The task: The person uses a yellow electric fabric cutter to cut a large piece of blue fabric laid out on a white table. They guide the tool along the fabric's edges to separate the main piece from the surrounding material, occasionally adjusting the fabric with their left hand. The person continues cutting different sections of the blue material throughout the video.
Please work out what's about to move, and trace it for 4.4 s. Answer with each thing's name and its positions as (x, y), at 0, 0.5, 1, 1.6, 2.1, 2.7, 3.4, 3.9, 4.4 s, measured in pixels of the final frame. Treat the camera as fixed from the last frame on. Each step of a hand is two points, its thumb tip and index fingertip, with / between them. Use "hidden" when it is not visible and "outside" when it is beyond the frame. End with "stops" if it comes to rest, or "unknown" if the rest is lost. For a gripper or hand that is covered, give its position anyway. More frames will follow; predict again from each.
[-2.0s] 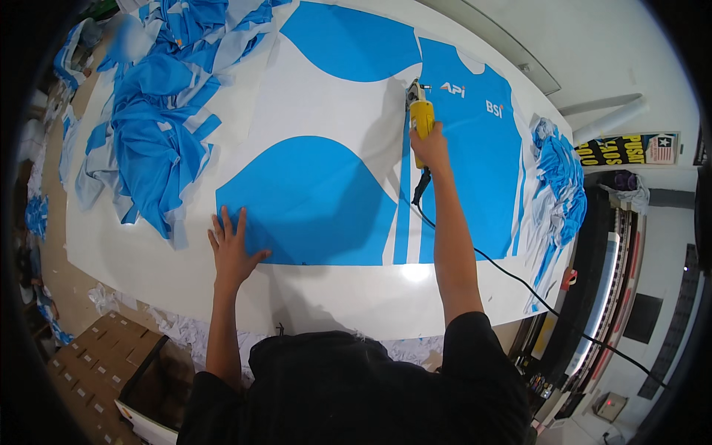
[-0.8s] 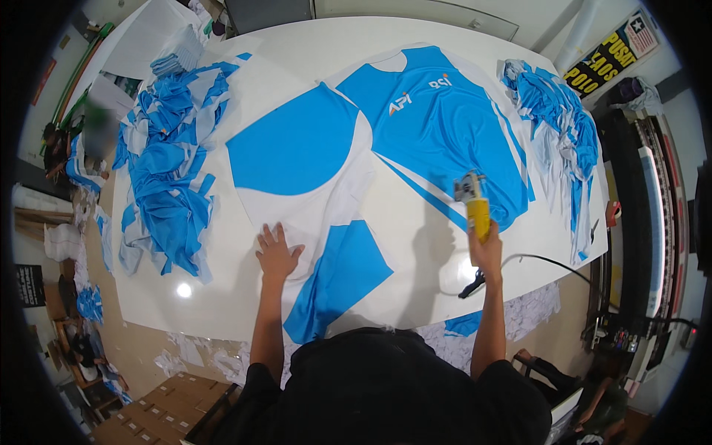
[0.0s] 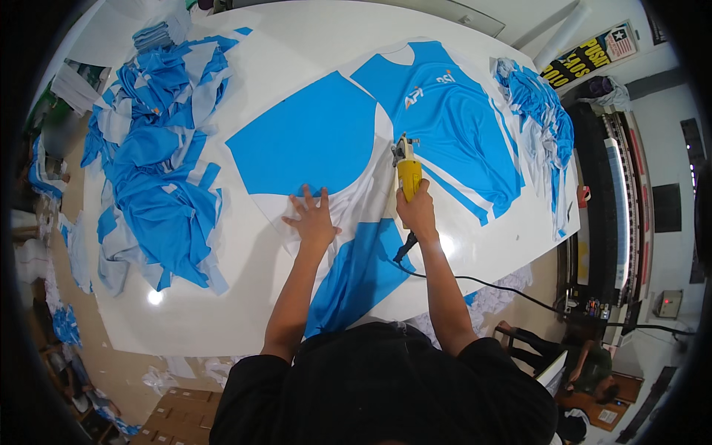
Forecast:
yellow electric fabric cutter: (408, 172) (407, 157) (409, 140) (399, 113) (387, 94) (369, 80) (482, 90) (527, 200) (467, 261)
blue jersey front panel with API and BSI logos: (451, 133) (451, 133) (451, 133) (451, 133) (451, 133) (451, 133) (442, 127) (355, 96) (343, 136)
white fabric with two blue sleeve panels: (328, 200) (330, 201) (332, 200) (330, 200) (334, 200) (336, 198) (271, 242) stops
left hand: (337, 232)/(323, 190) (340, 233)/(325, 190) (339, 234)/(324, 189) (334, 237)/(319, 190) (332, 240)/(316, 190) (333, 243)/(316, 193) (393, 121)/(376, 102) (395, 135)/(383, 104) (373, 259)/(381, 220)
right hand: (401, 190)/(420, 184) (398, 175)/(417, 172) (403, 158)/(422, 151) (402, 134)/(414, 121) (393, 114)/(402, 97) (377, 97)/(383, 79) (484, 96)/(479, 99) (528, 208)/(527, 207) (466, 277)/(476, 266)

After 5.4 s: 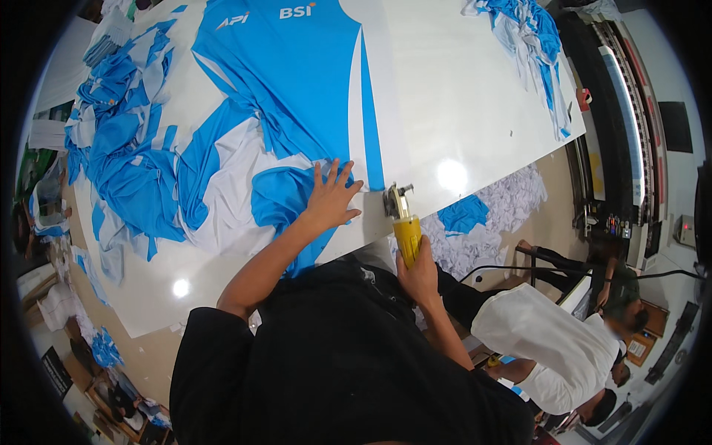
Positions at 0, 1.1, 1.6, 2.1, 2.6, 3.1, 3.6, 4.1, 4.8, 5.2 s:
yellow electric fabric cutter: (405, 228) (396, 145) (388, 82) (381, 43) (383, 27) (383, 25) (376, 24) (364, 14) outside outside
blue jersey front panel with API and BSI logos: (303, 83) (295, 80) (295, 75) (294, 75) (290, 72) (293, 66) stops
left hand: (357, 213)/(360, 184) (358, 215)/(360, 186) (360, 216)/(362, 188) (371, 202)/(365, 175) (356, 161)/(328, 120) (352, 165)/(325, 121) (354, 163)/(327, 121) (359, 161)/(333, 120) stops
right hand: (401, 254)/(419, 238) (392, 167)/(410, 156) (383, 102)/(403, 94) (376, 58)/(395, 52) (389, 42)/(400, 30) (397, 39)/(399, 25) (384, 39)/(392, 25) (363, 27)/(379, 19) (347, 4)/outside outside

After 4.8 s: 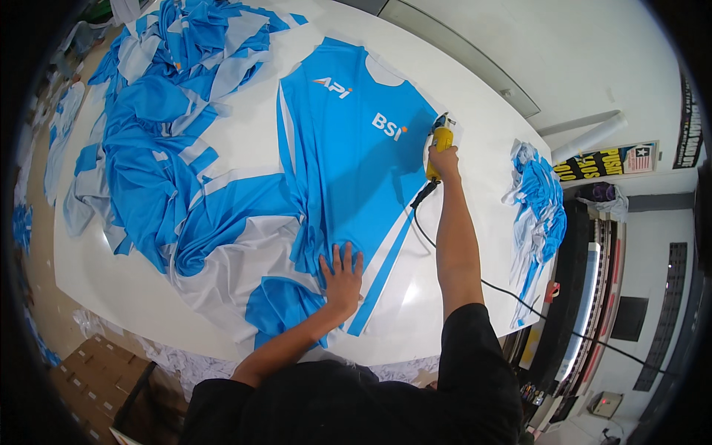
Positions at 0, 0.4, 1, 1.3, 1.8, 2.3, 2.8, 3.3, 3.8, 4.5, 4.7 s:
yellow electric fabric cutter: (442, 139) (447, 123) (454, 278) (420, 343) (402, 324) (403, 318) (410, 294) (421, 259) (421, 278) (417, 259) (416, 248)
blue jersey front panel with API and BSI logos: (350, 176) (349, 174) (329, 181) (321, 218) (317, 228) (315, 230) (315, 230) (315, 230) (308, 234) stops
left hand: (360, 299)/(360, 256) (360, 300)/(359, 257) (358, 237)/(347, 200) (299, 296)/(312, 250) (298, 298)/(312, 252) (295, 303)/(312, 252) unknown
right hand: (430, 146)/(451, 150) (436, 127)/(457, 133) (447, 288)/(457, 286) (411, 360)/(429, 350) (393, 341)/(411, 334) (392, 334)/(410, 328) (400, 311)/(417, 305) (410, 275)/(427, 271) (421, 299)/(434, 284) (416, 280)/(430, 266) (411, 268)/(427, 258)

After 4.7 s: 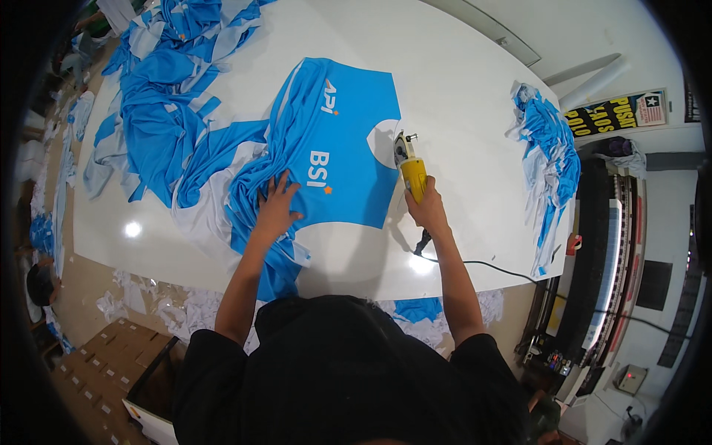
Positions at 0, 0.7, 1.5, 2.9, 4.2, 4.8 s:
yellow electric fabric cutter: (412, 171) (414, 136) (419, 147) (499, 153) (446, 261) (428, 268)
blue jersey front panel with API and BSI logos: (305, 164) (306, 159) (304, 161) (349, 152) (403, 128) (398, 129)
left hand: (299, 219)/(298, 189) (305, 220)/(303, 190) (292, 223)/(294, 191) (403, 189)/(411, 165) (347, 196)/(366, 171) (335, 205)/(336, 171)
right hand: (409, 191)/(425, 182) (401, 149)/(422, 150) (413, 164)/(430, 158) (498, 157)/(500, 157) (446, 282)/(460, 268) (425, 289)/(443, 276)

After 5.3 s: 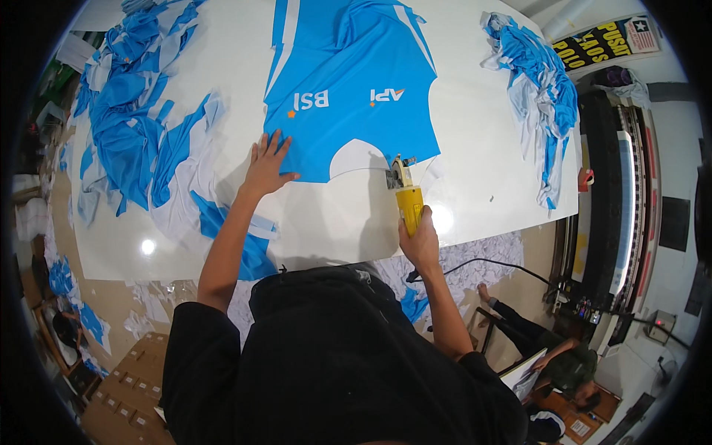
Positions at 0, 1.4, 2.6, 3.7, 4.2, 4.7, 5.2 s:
yellow electric fabric cutter: (407, 200) (396, 150) (395, 153) (352, 210) (347, 197) (349, 185) (356, 173)
right hand: (402, 222)/(422, 208) (412, 172)/(415, 146) (410, 177)/(413, 149) (345, 233)/(367, 218) (335, 220)/(358, 214) (333, 203)/(357, 202) (339, 189)/(364, 191)

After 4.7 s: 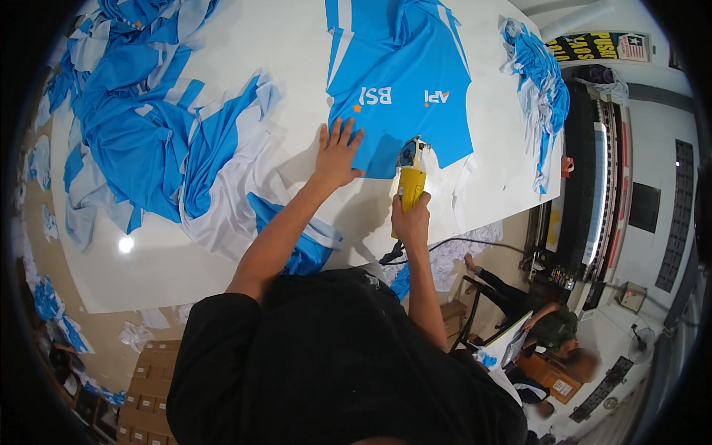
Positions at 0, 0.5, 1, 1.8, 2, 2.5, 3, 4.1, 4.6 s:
yellow electric fabric cutter: (411, 181) (418, 171) (424, 164) (445, 229) (470, 219) (475, 187) (505, 180) (488, 176) (464, 203)
blue jersey front panel with API and BSI logos: (398, 73) (397, 73) (396, 72) (377, 83) (372, 93) (171, 82) hidden hidden hidden
white fabric with two blue sleeve panels: (241, 184) (241, 184) (241, 184) (241, 184) (241, 184) (241, 184) (393, 120) (361, 58) (361, 90)
right hand: (397, 198)/(417, 197) (403, 185)/(423, 187) (410, 176)/(429, 179) (443, 241)/(447, 239) (472, 230)/(470, 229) (478, 195)/(474, 194) (507, 189)/(504, 188) (488, 189)/(488, 183) (464, 225)/(475, 211)

